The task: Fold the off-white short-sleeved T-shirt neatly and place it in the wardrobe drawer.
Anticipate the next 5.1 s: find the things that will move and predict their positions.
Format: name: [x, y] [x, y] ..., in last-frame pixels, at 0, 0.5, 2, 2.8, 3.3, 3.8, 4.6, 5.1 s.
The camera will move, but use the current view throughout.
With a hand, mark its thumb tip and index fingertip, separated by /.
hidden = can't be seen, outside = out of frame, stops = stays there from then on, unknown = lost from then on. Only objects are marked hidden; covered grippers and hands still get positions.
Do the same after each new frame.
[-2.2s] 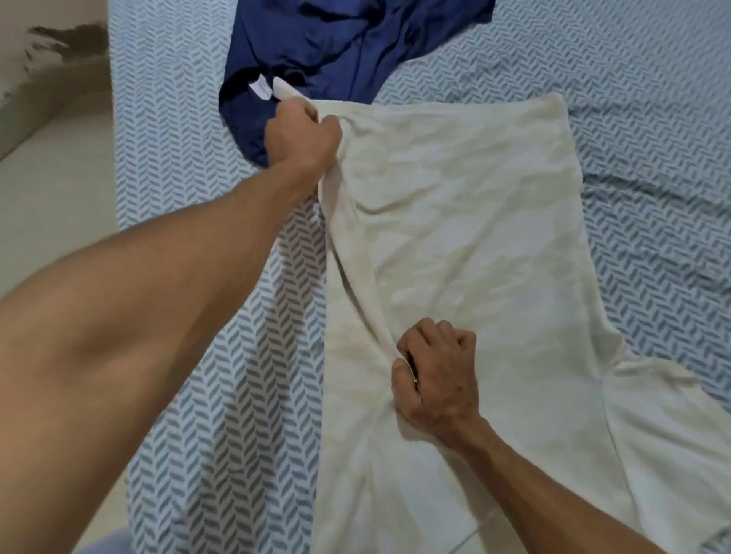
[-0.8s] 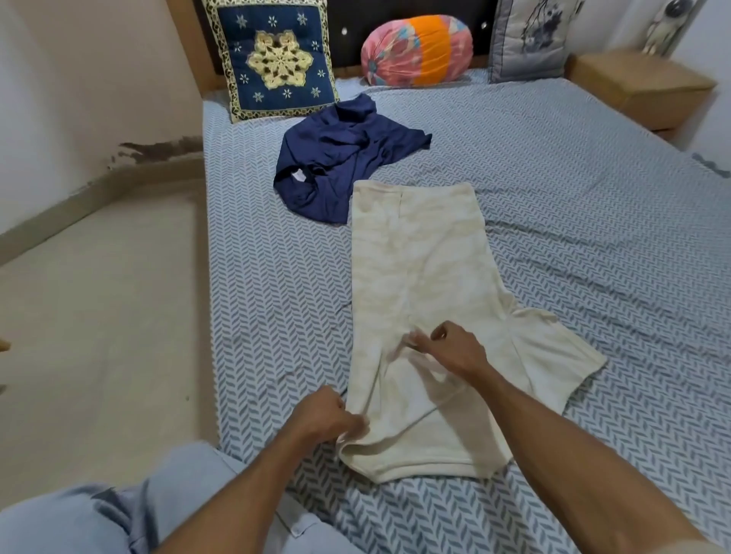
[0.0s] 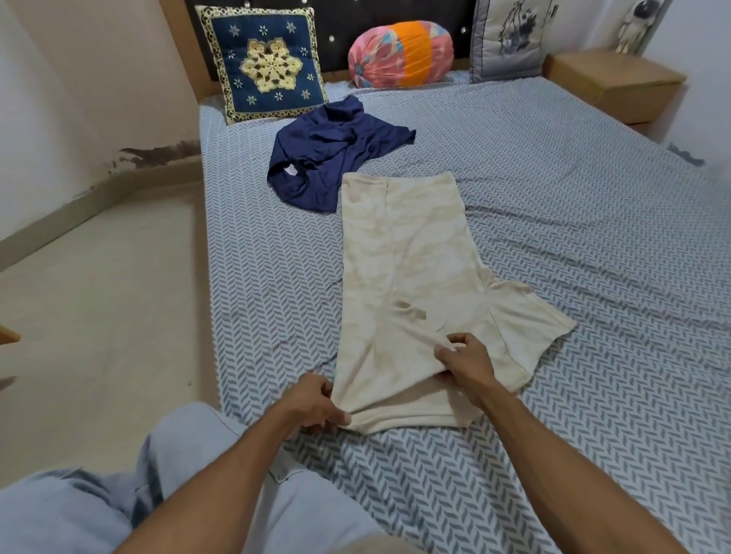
off-white T-shirt: [417, 303] [424, 302] [401, 301] [396, 295] [395, 301] [402, 306] [399, 296] [397, 293]
left hand: [348, 426]/[333, 409] [374, 363]/[362, 340] [374, 341]/[384, 345] [389, 344]/[388, 353] [375, 349]/[362, 360] [404, 290]/[395, 290] [387, 302]/[386, 299] [387, 301]/[377, 297]
right hand: [435, 348]/[445, 344] [497, 332]/[510, 330] [485, 393]/[472, 357] [415, 362]/[402, 343] [415, 347]/[416, 337] [417, 260]/[417, 261] [392, 181]/[397, 184] [372, 193]/[385, 185]

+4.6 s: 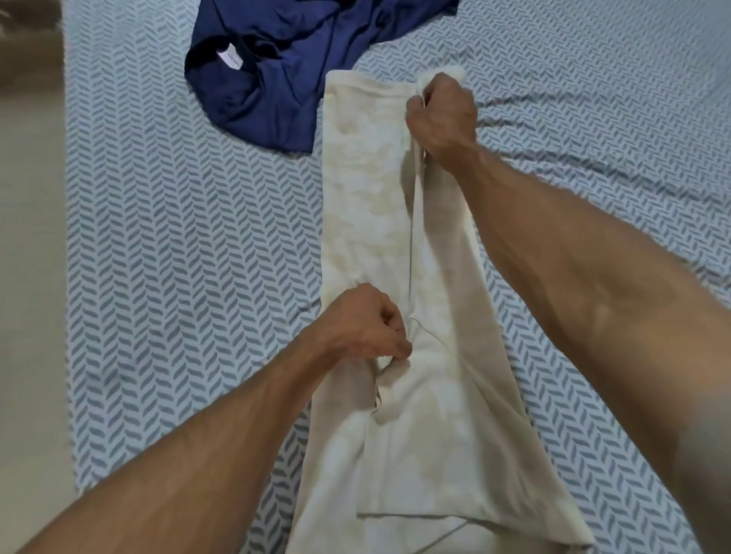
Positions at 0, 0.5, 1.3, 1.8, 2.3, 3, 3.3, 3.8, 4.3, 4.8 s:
off-white T-shirt: [417, 331] [420, 326] [422, 329] [419, 336] [398, 326] [397, 311] [403, 305] [409, 308] [403, 307] [403, 302]
left hand: [397, 353]/[395, 346] [397, 353]/[380, 342] [396, 354]/[378, 342] [399, 348]/[388, 339] [390, 445]/[361, 454] [382, 511]/[344, 479] outside/[295, 517] outside outside [317, 470]/[294, 450]
right hand: [420, 97]/[428, 102] [380, 120]/[404, 101] [409, 79]/[405, 87] [412, 210]/[397, 196] [442, 367]/[442, 326] [571, 536]/[554, 503] [555, 528]/[564, 472] outside/[573, 513] outside/[564, 509] [514, 408]/[524, 384]

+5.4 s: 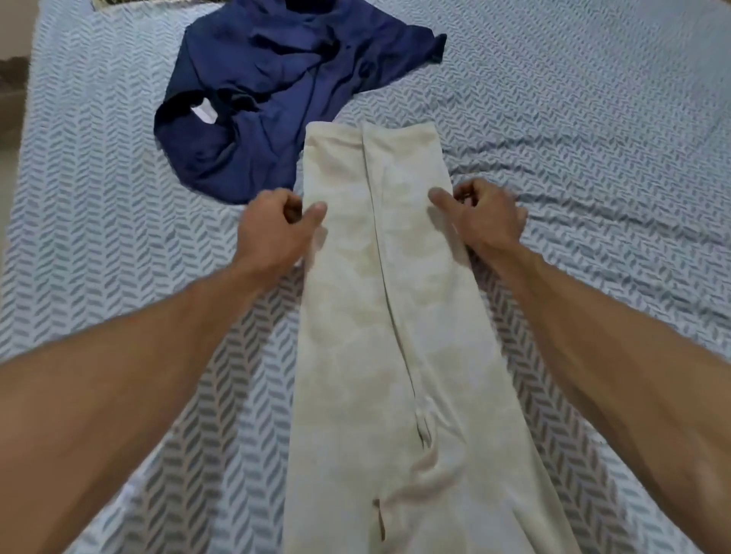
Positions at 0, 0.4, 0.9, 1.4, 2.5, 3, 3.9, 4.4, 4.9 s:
off-white T-shirt: [402, 366] [399, 320] [401, 318] [406, 331] [408, 396] outside outside outside outside
left hand: [323, 201]/[302, 221] [326, 134]/[308, 148] [320, 141]/[312, 148] [322, 144]/[317, 147] [317, 232]/[304, 230] [288, 425]/[296, 392] outside/[277, 552] [359, 542]/[320, 490] outside
right hand: [429, 187]/[452, 203] [428, 133]/[437, 144] [436, 133]/[443, 148] [463, 153]/[477, 152] [452, 229]/[461, 229] [547, 378]/[552, 357] outside/[578, 502] [505, 490]/[508, 464] outside

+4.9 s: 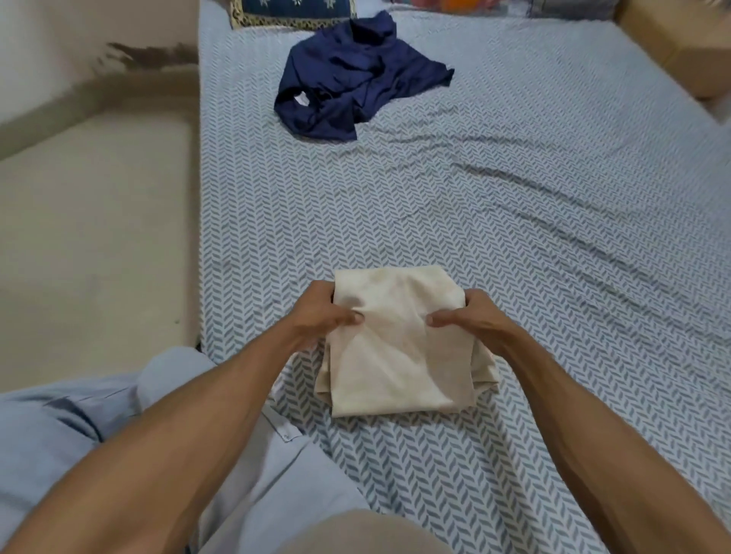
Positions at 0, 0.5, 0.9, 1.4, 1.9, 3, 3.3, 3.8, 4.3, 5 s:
off-white T-shirt: [400, 340] [311, 174] [323, 302] [328, 347] [329, 348] [329, 358] [332, 350] [336, 345] [336, 347] [321, 312]
left hand: [358, 325]/[359, 305] [251, 204]/[245, 165] [283, 350]/[275, 314] [270, 441]/[279, 423] [286, 406]/[267, 408] [267, 437]/[259, 432] [262, 341]/[246, 345] [268, 275]/[261, 282] [285, 310]/[264, 314] [261, 299]/[266, 285]
right hand: [429, 326]/[434, 314] [371, 199]/[374, 171] [375, 334]/[368, 306] [400, 416]/[392, 407] [406, 373]/[410, 383] [404, 390]/[422, 399] [396, 316]/[406, 320] [388, 274]/[394, 283] [366, 300]/[390, 307] [363, 282]/[360, 273]

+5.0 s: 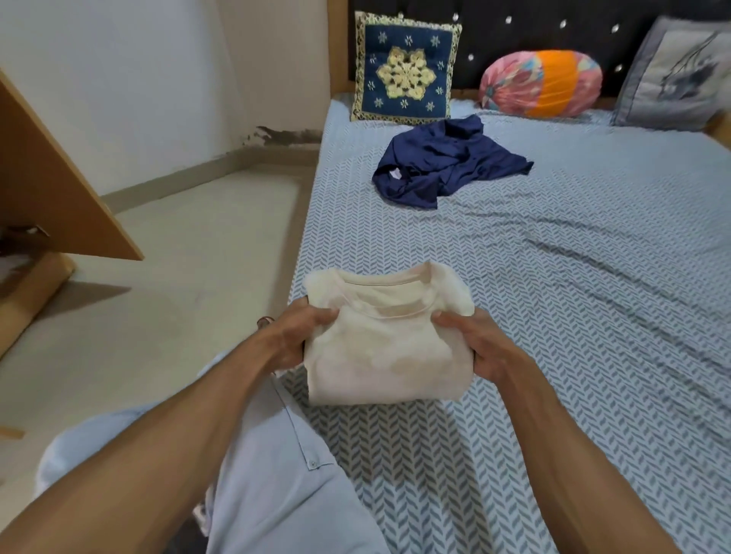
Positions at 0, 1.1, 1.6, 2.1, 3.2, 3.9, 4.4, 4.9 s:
off-white T-shirt: [388, 337] [154, 277] [82, 190] outside outside outside outside outside
left hand: [341, 316]/[346, 307] [47, 273]/[44, 250] outside outside outside outside unknown
right hand: [430, 317]/[427, 311] [172, 236]/[182, 224] [97, 140]/[103, 138] outside outside outside unknown

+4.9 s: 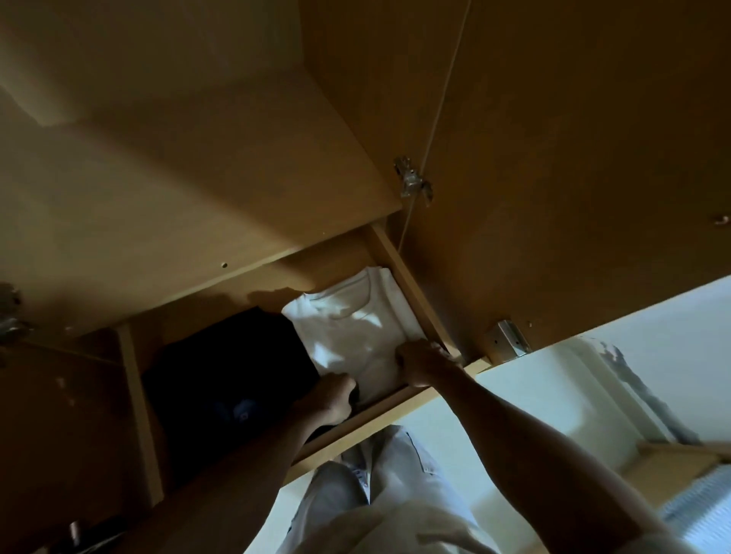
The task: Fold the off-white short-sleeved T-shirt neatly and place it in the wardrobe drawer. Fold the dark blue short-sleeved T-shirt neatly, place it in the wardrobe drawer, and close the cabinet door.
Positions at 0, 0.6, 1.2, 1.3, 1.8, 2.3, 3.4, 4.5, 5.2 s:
left hand: [344, 402]/[348, 395] [397, 409]/[404, 416] outside outside outside outside outside outside outside
right hand: [402, 369]/[399, 357] [479, 411]/[465, 393] outside outside outside outside outside outside outside

